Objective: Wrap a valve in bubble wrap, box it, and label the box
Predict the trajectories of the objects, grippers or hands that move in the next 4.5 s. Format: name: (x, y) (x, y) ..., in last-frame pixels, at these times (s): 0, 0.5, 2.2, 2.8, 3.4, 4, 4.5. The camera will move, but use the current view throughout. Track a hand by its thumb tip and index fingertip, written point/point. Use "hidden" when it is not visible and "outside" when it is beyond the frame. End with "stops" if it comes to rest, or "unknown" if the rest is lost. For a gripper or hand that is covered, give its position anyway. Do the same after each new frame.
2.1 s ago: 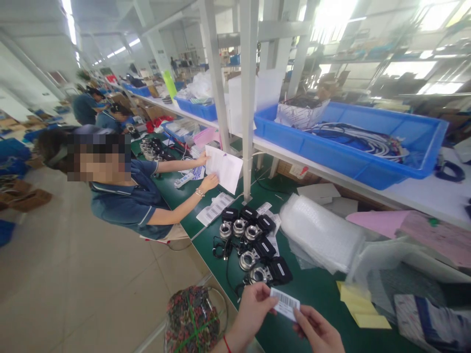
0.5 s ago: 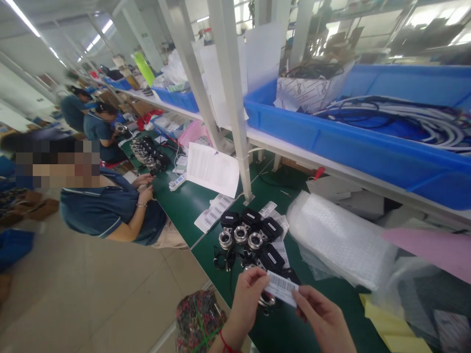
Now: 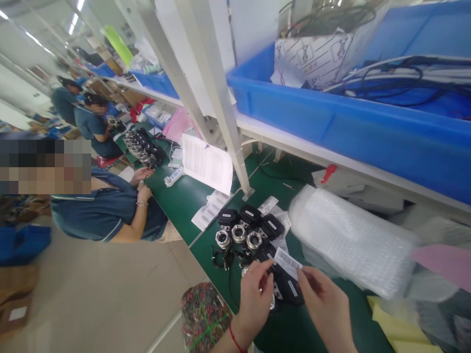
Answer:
white barcode label: (288, 264) (293, 263) outside outside hidden hidden hidden
left hand: (269, 275)/(274, 262) (283, 285)/(292, 270) outside outside unknown
right hand: (296, 270)/(296, 274) (301, 268)/(297, 275) outside outside unknown

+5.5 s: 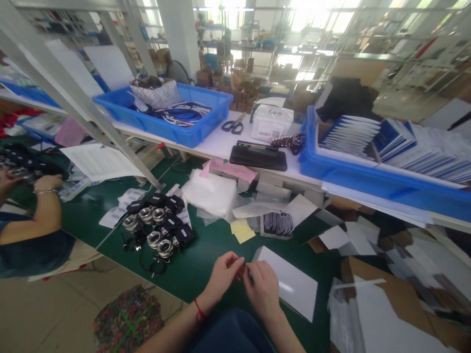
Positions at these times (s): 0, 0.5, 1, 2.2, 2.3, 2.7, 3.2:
white barcode label: (244, 266) (255, 275) (285, 288) (286, 274) stops
left hand: (245, 259)/(241, 268) (246, 275)/(241, 279) (277, 282)/(272, 286) (278, 264)/(277, 270) stops
right hand: (249, 267)/(244, 271) (269, 278)/(265, 282) (296, 296)/(292, 302) (296, 278)/(294, 284) stops

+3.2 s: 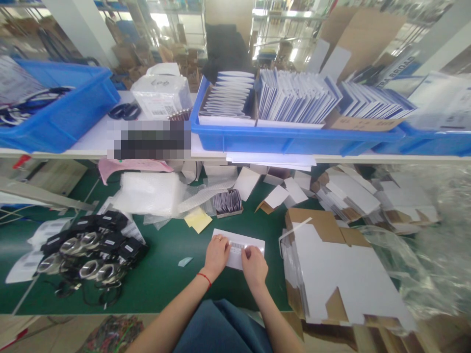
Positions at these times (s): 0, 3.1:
white cardboard box: (238, 250) (206, 295)
left hand: (229, 245)/(228, 250) (157, 331)/(158, 316)
right hand: (246, 250)/(245, 256) (211, 311)/(198, 280)

